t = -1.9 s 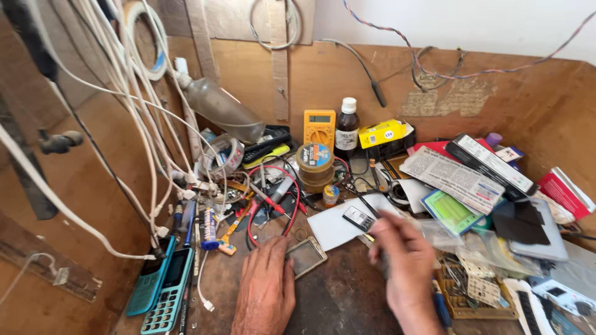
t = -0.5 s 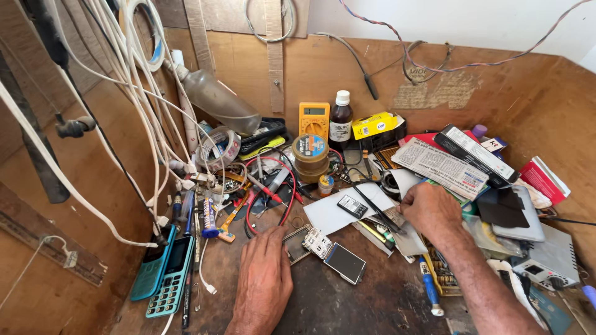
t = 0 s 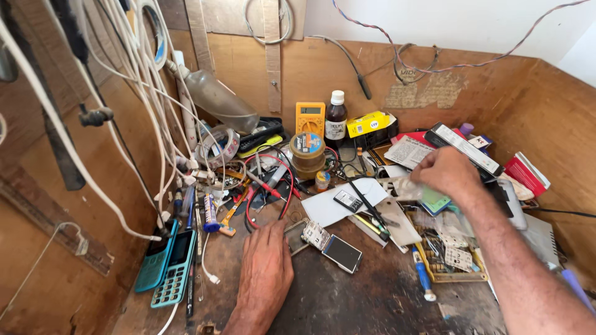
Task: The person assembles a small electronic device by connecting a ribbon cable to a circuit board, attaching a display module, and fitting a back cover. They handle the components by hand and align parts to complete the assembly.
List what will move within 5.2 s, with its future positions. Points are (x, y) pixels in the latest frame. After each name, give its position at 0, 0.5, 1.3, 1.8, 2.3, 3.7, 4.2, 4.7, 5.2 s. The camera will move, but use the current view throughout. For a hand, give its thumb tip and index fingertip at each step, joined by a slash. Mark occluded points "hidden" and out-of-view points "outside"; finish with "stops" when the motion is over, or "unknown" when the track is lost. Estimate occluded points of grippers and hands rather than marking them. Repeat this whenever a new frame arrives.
phone circuit board with display: (332, 247) (332, 247) (335, 244) (328, 243) (329, 238) (290, 240) stops
beige phone back housing: (404, 188) (393, 185) (274, 226) (271, 243) (293, 245) (284, 250) (283, 251) (288, 248) (292, 248)
left hand: (284, 243)/(282, 221) (297, 231)/(291, 215) (242, 229)/(242, 221) (240, 238)/(243, 227) (265, 235)/(271, 225) (263, 244)/(272, 230) (260, 247)/(271, 231) (275, 236)/(277, 235) (274, 237)/(275, 235)
right hand: (414, 182)/(419, 178) (419, 175)/(420, 169) (330, 249)/(339, 228) (322, 253)/(330, 234) (320, 248)/(326, 225) (283, 257)/(288, 230) (283, 258)/(287, 231) (283, 258)/(288, 232) (285, 264)/(289, 226)

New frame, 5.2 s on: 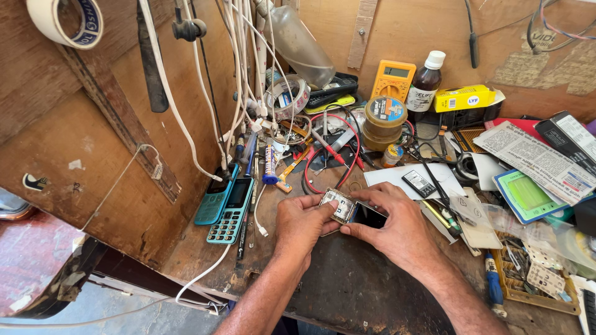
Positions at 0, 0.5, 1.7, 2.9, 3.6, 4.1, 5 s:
phone circuit board with display: (354, 210) (356, 210) (357, 217) (356, 221) (356, 220) (356, 222) (358, 228)
beige phone back housing: (351, 218) (353, 217) (355, 223) (354, 228) (354, 228) (354, 229) (357, 235)
right hand: (343, 233)/(353, 194) (348, 230)/(356, 199) (343, 206)/(347, 202) (335, 190)/(337, 193) (338, 191)/(338, 191) (336, 191)/(336, 192) (340, 194)/(336, 189)

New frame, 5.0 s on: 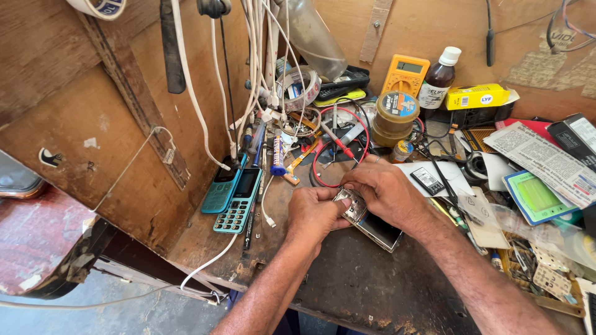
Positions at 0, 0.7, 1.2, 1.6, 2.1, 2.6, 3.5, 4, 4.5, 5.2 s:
phone circuit board with display: (367, 221) (369, 220) (370, 221) (369, 216) (370, 218) (367, 213) (362, 209) (342, 184) (323, 166) (352, 197)
beige phone back housing: (366, 229) (368, 227) (369, 228) (368, 222) (368, 224) (367, 218) (364, 215) (345, 188) (326, 170) (355, 201)
beige phone front cover frame: hidden hidden hidden hidden hidden hidden hidden (361, 215) (389, 187) (407, 160)
left hand: (349, 202)/(350, 196) (350, 202)/(349, 197) (350, 203)/(348, 197) (350, 198)/(347, 190) (352, 193)/(350, 187) (347, 196)/(346, 194) (355, 210)/(354, 198) (329, 185)/(330, 179) (311, 175)/(307, 160) (341, 197)/(339, 183)
right hand: (351, 187)/(347, 181) (351, 185)/(351, 184) (350, 188)/(351, 186) (358, 203)/(363, 204) (355, 208)/(364, 207) (369, 194)/(370, 185) (387, 198)/(383, 185) (371, 233)/(365, 195) (399, 205)/(403, 179) (409, 172)/(434, 160)

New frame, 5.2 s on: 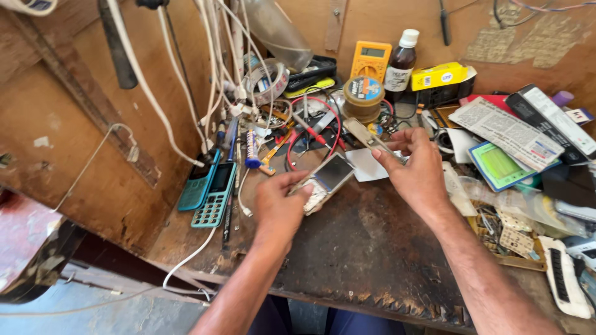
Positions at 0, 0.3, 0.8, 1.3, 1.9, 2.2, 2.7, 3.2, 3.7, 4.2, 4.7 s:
phone circuit board with display: (323, 183) (336, 182) (339, 182) (341, 179) (341, 180) (342, 179) (334, 180) (341, 178) stops
beige phone back housing: (326, 187) (339, 185) (341, 185) (344, 183) (344, 184) (344, 183) (333, 193) (344, 181) stops
left hand: (312, 185)/(310, 171) (329, 186)/(316, 169) (335, 199)/(323, 159) (339, 198)/(324, 163) (339, 199)/(325, 165) (338, 199)/(325, 165) (335, 202)/(317, 155) (347, 199)/(325, 160) (339, 198)/(321, 166) stops
right hand: (375, 154)/(398, 139) (375, 163)/(391, 140) (362, 175)/(370, 165) (347, 182)/(368, 175) (346, 185)/(369, 174) (346, 183)/(371, 173) (344, 183)/(355, 163) (376, 169)/(376, 164) (357, 173)/(365, 163) (362, 168)/(364, 162) (362, 167)/(362, 165)

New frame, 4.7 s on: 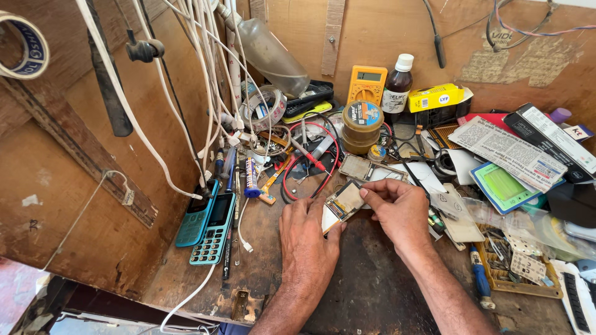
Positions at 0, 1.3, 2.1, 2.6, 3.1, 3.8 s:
phone circuit board with display: (340, 206) (328, 204) stops
right hand: (363, 192)/(363, 189) (353, 192)/(365, 192) (354, 193)/(365, 193) (349, 187)/(360, 185) (343, 195)/(363, 191) (361, 191)/(348, 173)

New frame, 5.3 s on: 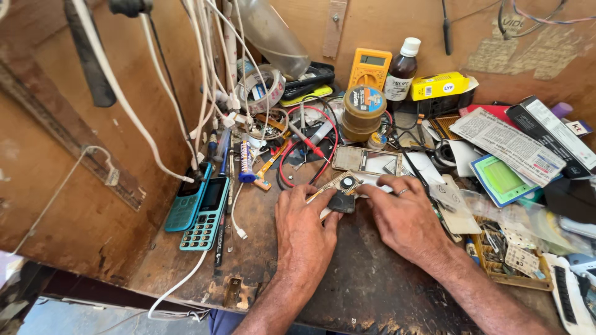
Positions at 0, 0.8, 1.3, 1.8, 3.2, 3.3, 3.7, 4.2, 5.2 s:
right hand: (373, 207)/(364, 187) (369, 206)/(364, 183) (382, 189)/(378, 173) (370, 198)/(364, 181) (375, 200)/(365, 186) (374, 201)/(364, 186) (369, 204)/(359, 187) (376, 202)/(368, 186) (371, 184)/(374, 183)

